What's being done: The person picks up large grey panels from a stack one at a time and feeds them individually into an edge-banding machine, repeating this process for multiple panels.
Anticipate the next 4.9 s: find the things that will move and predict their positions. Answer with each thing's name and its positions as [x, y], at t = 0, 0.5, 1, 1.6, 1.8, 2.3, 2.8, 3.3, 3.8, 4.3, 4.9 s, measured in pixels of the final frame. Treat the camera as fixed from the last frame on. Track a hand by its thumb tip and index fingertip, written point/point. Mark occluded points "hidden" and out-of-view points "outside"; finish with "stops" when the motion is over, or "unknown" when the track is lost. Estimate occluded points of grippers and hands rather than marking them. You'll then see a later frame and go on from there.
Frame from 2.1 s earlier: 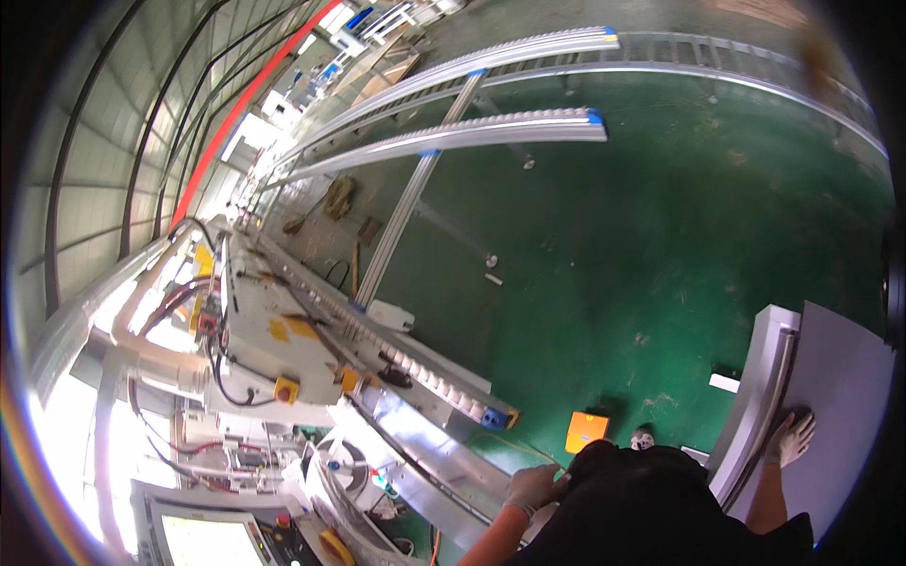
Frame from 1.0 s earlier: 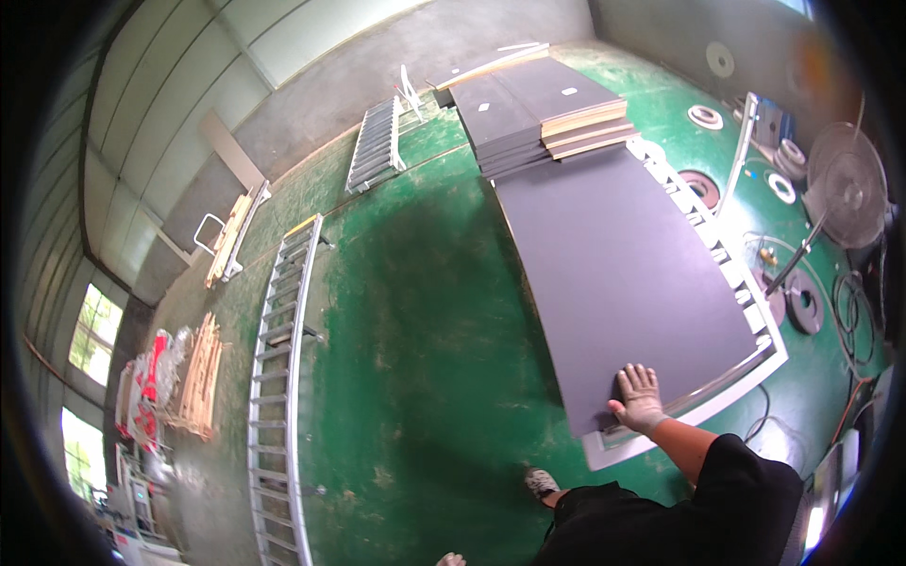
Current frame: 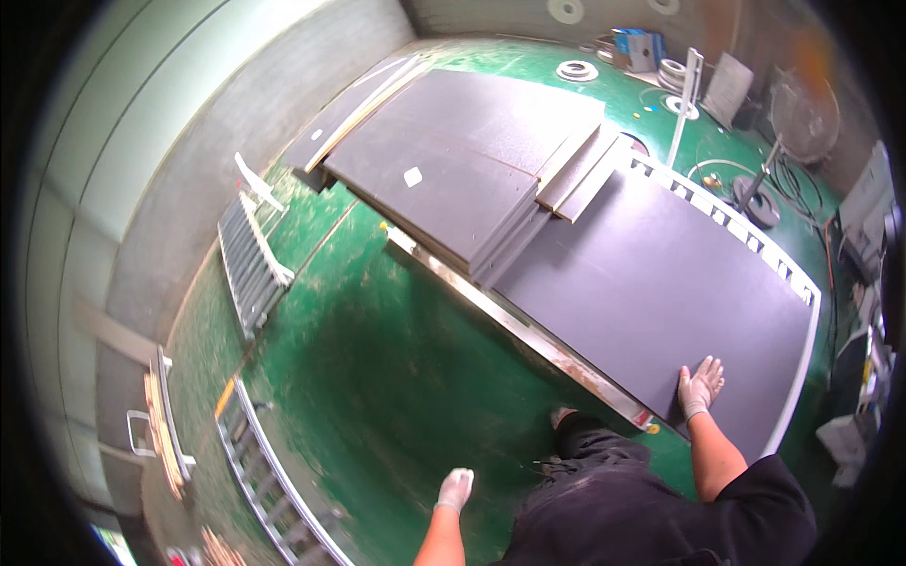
stack of grey panels: [418, 195] [418, 195] [423, 201] [428, 207] [428, 210] [431, 208] [429, 217] [430, 217] [474, 246] [587, 325] [674, 388]
left hand: [468, 476]/[465, 478] [402, 307]/[405, 313] [354, 220]/[356, 208] [377, 214]/[377, 214] [382, 214]/[383, 215] [387, 214]/[388, 214] [391, 219]/[392, 220] [387, 219]/[389, 220] [421, 270]/[424, 269] [518, 335]/[520, 328] [580, 385]/[574, 378]
right hand: [684, 370]/[710, 357] [639, 332]/[660, 326] [548, 346]/[539, 342] [521, 328]/[508, 325] [516, 332]/[503, 329] [478, 291]/[484, 308] [461, 300]/[464, 313] [470, 297]/[471, 310] [546, 376]/[545, 374] [645, 455]/[634, 448] [707, 492]/[691, 484]

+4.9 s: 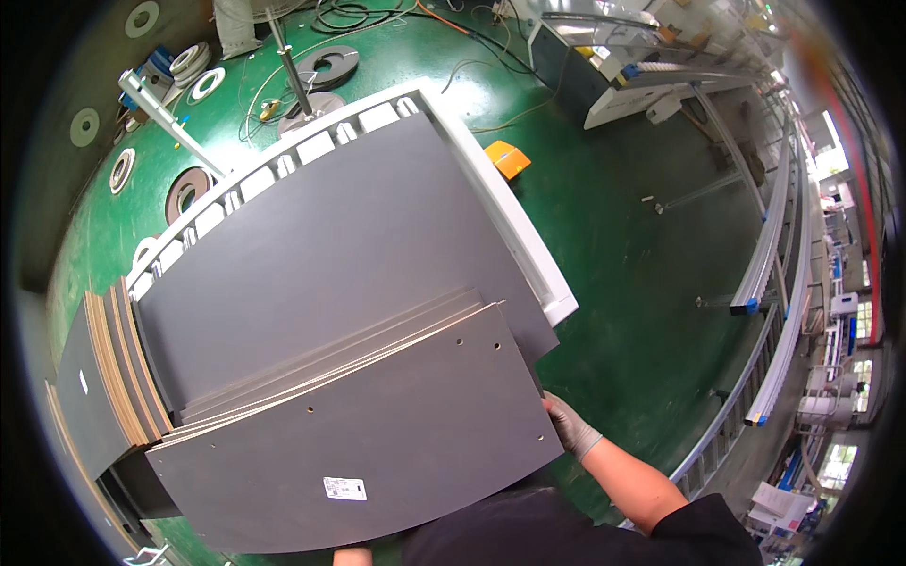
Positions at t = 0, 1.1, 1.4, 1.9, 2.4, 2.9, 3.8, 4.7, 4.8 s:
stack of grey panels: [361, 446] [458, 307] [420, 244] [400, 232] stops
grey panel with white label: hidden hidden hidden [548, 108] [578, 137] [620, 119] [647, 138] [683, 83] [689, 82]
left hand: [339, 473]/[336, 462] [419, 399]/[412, 378] [378, 409]/[367, 375] [496, 303]/[479, 301] [550, 265]/[533, 249] [590, 195]/[576, 192] [626, 106]/[626, 124] [629, 61]/[636, 73] [635, 60]/[641, 72]
right hand: [539, 401]/[519, 399] [604, 274]/[587, 263] [556, 205]/[538, 197] [507, 157]/[503, 163] [586, 135]/[582, 153] [670, 131]/[666, 144] [727, 256]/[712, 259] [743, 234]/[725, 240] [745, 225]/[728, 230]

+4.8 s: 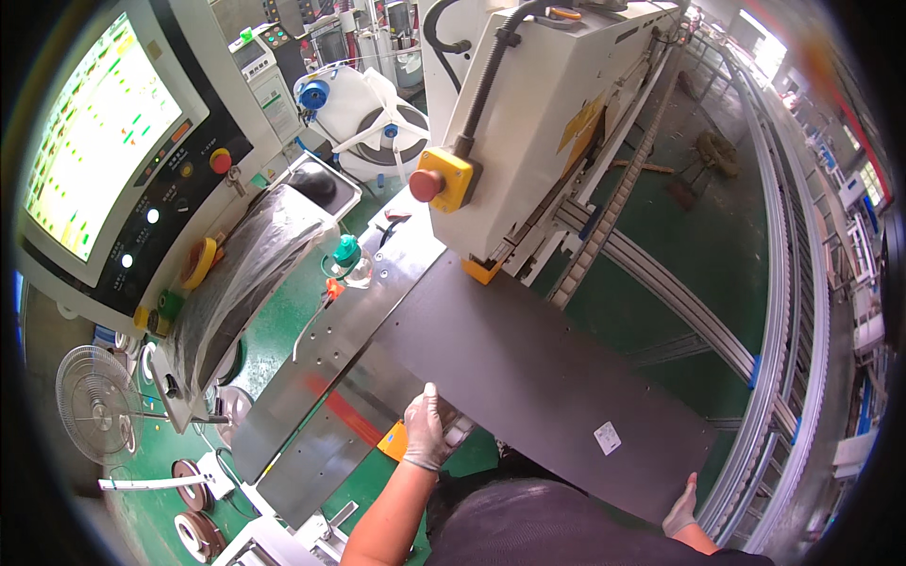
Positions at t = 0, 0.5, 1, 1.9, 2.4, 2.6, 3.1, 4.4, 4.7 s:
grey panel with white label: [545, 385] [613, 332] [659, 315] hidden hidden hidden hidden hidden hidden
grey panel with white label: outside outside outside outside outside outside outside [519, 451] [527, 448]
left hand: [430, 385]/[452, 392] [489, 313]/[504, 320] [437, 457]/[413, 439] outside outside outside outside [342, 429]/[338, 429] [394, 435]/[404, 436]
right hand: [696, 473]/[674, 471] [716, 415]/[710, 411] [544, 378]/[541, 360] [390, 453]/[404, 438] [349, 565]/[354, 564] [352, 542]/[358, 541] [524, 402]/[511, 407] [656, 526]/[646, 522] [659, 512]/[653, 513]

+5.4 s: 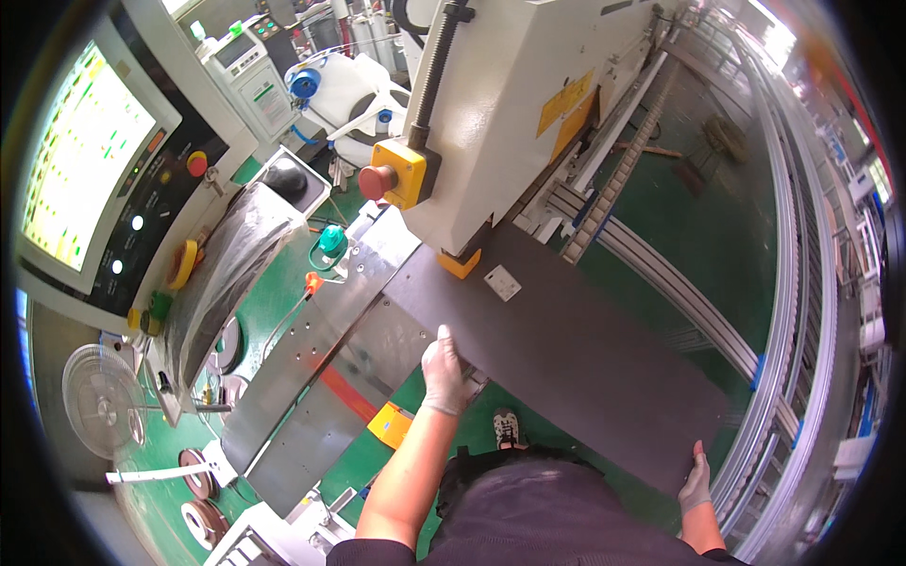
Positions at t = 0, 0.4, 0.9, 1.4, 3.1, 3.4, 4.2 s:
grey panel with white label: [566, 354] [624, 296] stops
grey panel with white label: outside outside outside outside outside [314, 565] [495, 446]
left hand: [444, 327]/[466, 342] [490, 292]/[499, 295] [371, 493]/[346, 485] outside outside outside/[322, 549] [374, 464]/[377, 460]
right hand: [702, 441]/[686, 441] [720, 388]/[719, 385] [461, 405]/[450, 392] [374, 466]/[377, 447] [390, 505]/[395, 494] [547, 440]/[542, 444] [644, 520]/[629, 513]

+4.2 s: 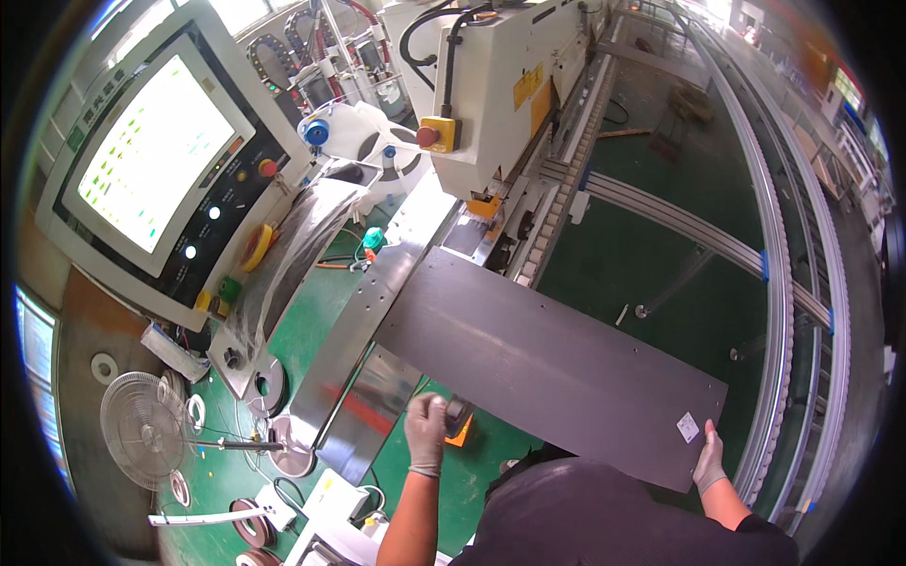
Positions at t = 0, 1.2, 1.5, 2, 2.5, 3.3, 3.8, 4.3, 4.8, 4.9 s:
grey panel with white label: [552, 371] [595, 230] [617, 215] [666, 66] stops
grey panel with white label: outside outside outside outside outside outside outside [445, 471] [575, 387] [566, 375]
left hand: [447, 402]/[448, 403] [500, 263]/[515, 276] [507, 251]/[515, 258] [443, 432]/[431, 433] outside [471, 557]/[477, 541] outside [436, 481]/[447, 463] [495, 427]/[506, 426] [476, 421]/[485, 422]
right hand: [712, 420]/[696, 423] [739, 312]/[728, 317] [714, 282]/[718, 276] [484, 370]/[472, 358] [440, 408]/[447, 395] [433, 533]/[434, 524] [461, 410]/[461, 413] [673, 359]/[654, 368] [712, 438]/[699, 437] [711, 430]/[697, 430]

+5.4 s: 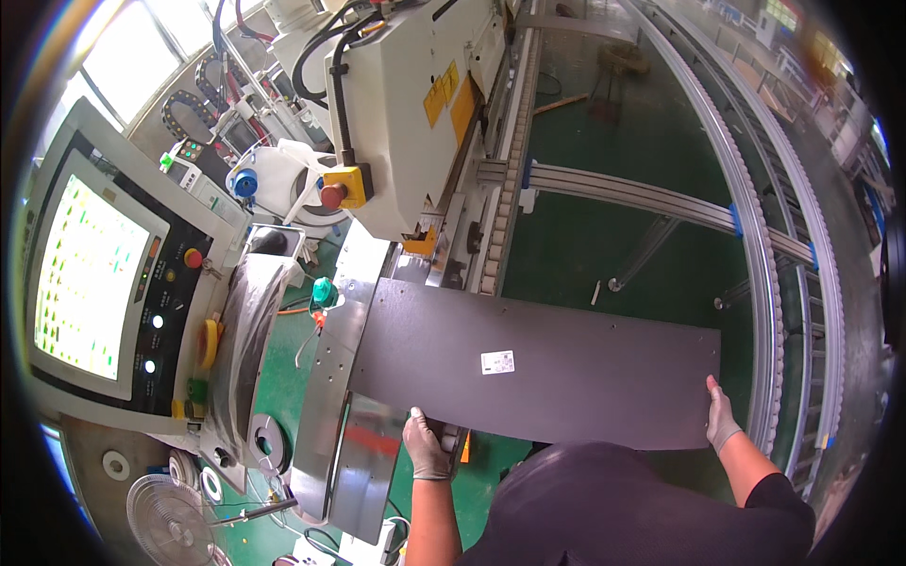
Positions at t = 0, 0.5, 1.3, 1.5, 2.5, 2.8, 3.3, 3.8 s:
grey panel with white label: [538, 368] [523, 276] [576, 180] stops
grey panel with white label: outside outside outside outside outside outside outside [452, 528]
left hand: [413, 407]/[435, 409] [432, 348]/[453, 354] [486, 299]/[472, 293] [476, 379]/[453, 368] outside outside outside outside
right hand: [711, 377]/[698, 380] [717, 323]/[709, 334] [640, 286]/[640, 270] [559, 348]/[552, 335] [451, 435]/[445, 426] [464, 492]/[448, 485] [453, 539]/[461, 540] [505, 346]/[504, 362]

